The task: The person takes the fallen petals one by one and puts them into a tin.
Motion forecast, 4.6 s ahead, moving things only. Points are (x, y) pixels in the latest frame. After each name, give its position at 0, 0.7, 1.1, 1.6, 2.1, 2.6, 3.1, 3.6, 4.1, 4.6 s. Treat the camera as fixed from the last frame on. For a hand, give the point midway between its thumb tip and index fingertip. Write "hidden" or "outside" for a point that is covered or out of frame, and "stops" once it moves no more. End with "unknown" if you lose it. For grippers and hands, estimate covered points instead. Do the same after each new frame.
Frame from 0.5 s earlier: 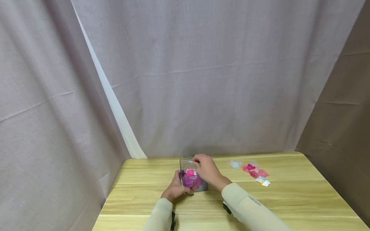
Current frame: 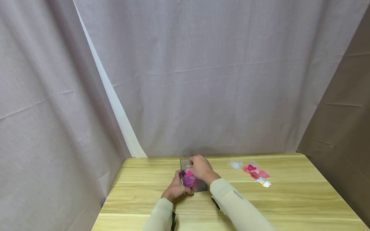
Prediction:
right hand: (198, 166) (198, 168) (198, 168) (198, 168) (195, 163) (208, 183) (233, 171) (242, 168) (245, 169) (242, 162)

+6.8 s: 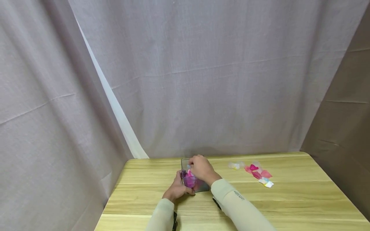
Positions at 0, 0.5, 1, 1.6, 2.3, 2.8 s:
pale blue petal: (190, 166) (190, 171) (193, 174) stops
right hand: (195, 165) (197, 165) (197, 165) (196, 163) (225, 174) (235, 167)

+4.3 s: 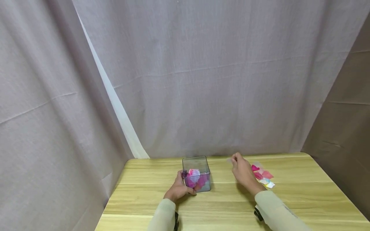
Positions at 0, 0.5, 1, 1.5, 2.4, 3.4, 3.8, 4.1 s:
translucent whitish petal: (230, 160) (221, 169) (194, 163) (190, 166) (191, 171) (195, 173) stops
right hand: (238, 160) (227, 167) (200, 163) (199, 166) (199, 168) (213, 171) (233, 170) (241, 168)

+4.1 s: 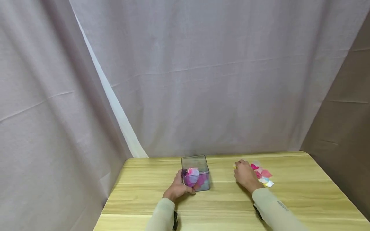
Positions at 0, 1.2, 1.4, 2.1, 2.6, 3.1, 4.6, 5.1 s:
shiny white-yellow petal: (235, 166) (235, 166) (236, 166) (214, 160) (193, 160) (191, 166) (189, 172) (189, 172)
right hand: (240, 167) (243, 169) (243, 168) (223, 162) (201, 163) (200, 167) (203, 155) (218, 171)

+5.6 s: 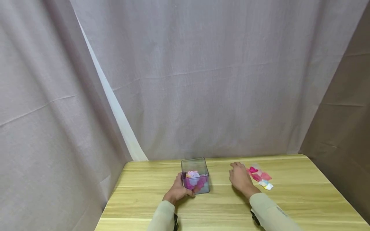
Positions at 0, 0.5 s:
right hand: (236, 168) (244, 168)

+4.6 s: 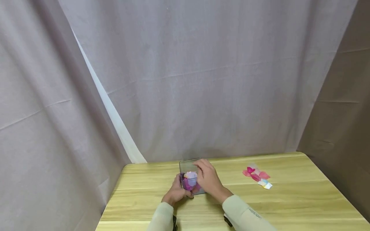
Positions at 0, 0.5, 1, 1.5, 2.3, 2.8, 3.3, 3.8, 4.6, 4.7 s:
deep pink-red petal: (255, 177) (255, 177) (255, 177) (256, 176) (225, 165) (197, 164) (184, 167) (185, 169) (185, 174) (185, 173)
right hand: (201, 166) (225, 183) (260, 177) (266, 179) (234, 165) (207, 165) (194, 171) (194, 171) stops

